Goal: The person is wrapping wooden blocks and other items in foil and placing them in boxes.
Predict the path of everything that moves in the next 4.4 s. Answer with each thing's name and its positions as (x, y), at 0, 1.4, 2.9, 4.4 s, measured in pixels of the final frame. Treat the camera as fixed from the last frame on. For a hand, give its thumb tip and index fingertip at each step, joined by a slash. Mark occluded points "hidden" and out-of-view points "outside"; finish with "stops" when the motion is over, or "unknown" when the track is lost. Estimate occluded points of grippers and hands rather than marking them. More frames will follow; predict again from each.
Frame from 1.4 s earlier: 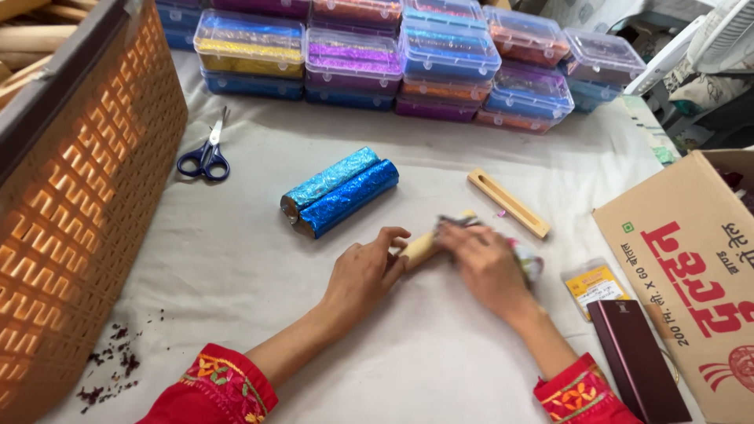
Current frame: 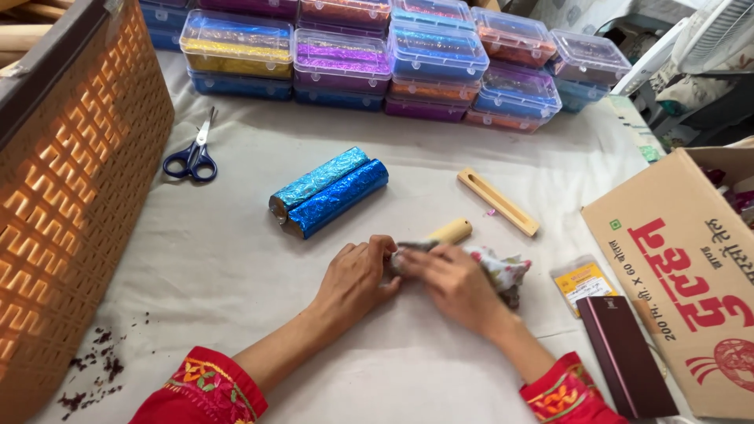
slotted wooden block: (431, 243) (433, 240) (451, 238) (414, 246)
floral cloth: (492, 269) (491, 270) (507, 277) (502, 264)
left hand: (396, 277)/(386, 246) (405, 276)/(400, 241) (405, 264)/(395, 248) (406, 261)/(397, 243)
right hand: (426, 280)/(402, 262) (428, 276)/(415, 259) (430, 276)/(409, 247) (435, 268)/(416, 240)

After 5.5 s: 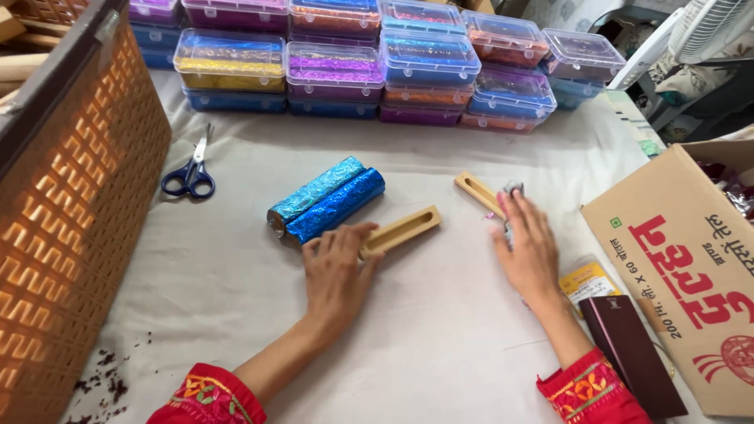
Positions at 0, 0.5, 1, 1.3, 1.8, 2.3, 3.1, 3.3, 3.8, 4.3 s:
slotted wooden block: (398, 232) (399, 222) (396, 230) (396, 230) (396, 230) (396, 230) (412, 240) (414, 241) (421, 245) (427, 248)
slotted wooden block: (485, 197) (511, 183) (438, 276) (430, 270) (432, 266) (404, 217) (417, 251) (417, 249) (418, 246) (418, 236)
floral cloth: (512, 218) (532, 244) (527, 279) (525, 277) (529, 273) (564, 252) (544, 236) stops
left hand: (383, 258)/(377, 229) (385, 259)/(381, 229) (412, 305)/(414, 270) (409, 292)/(396, 269) (408, 290)/(396, 267) (372, 242)/(358, 214) (375, 268)/(379, 229) (373, 263)/(370, 221) (373, 262)/(368, 224) (381, 263)/(375, 231)
right hand: (498, 226)/(504, 192) (535, 210)/(544, 179) (458, 239)/(454, 237) (461, 251)/(455, 232) (468, 243)/(459, 229) (483, 236)/(487, 206) (446, 265)/(442, 229) (446, 266)/(442, 228) (447, 264)/(447, 227) (454, 255)/(464, 213)

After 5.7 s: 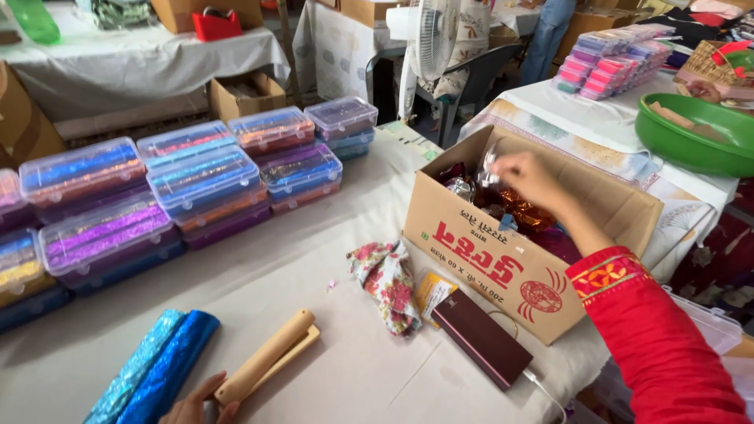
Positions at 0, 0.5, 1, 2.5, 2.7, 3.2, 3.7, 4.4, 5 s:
slotted wooden block: (286, 357) (278, 364) (247, 387) stops
slotted wooden block: (266, 356) (258, 362) (244, 366) stops
pink and silver foil sheet: (489, 174) (515, 161) (353, 158) (248, 293) (244, 296) (221, 285) (198, 327) (249, 362) (235, 364)
left hand: (238, 405)/(219, 377) (232, 409)/(215, 381) (220, 339)/(186, 296) (157, 289)/(15, 255) (224, 307)/(123, 251) (162, 269)/(176, 251) (148, 293)/(109, 288) (167, 290)/(165, 290) (187, 313)/(142, 268)
right hand: (494, 171)/(489, 169) (532, 158)/(522, 127) (353, 190)/(328, 159) (229, 283)/(204, 250) (225, 257)/(207, 234) (227, 260)/(222, 246) (235, 303)/(214, 236) (239, 310)/(215, 271) (203, 310)/(200, 280)

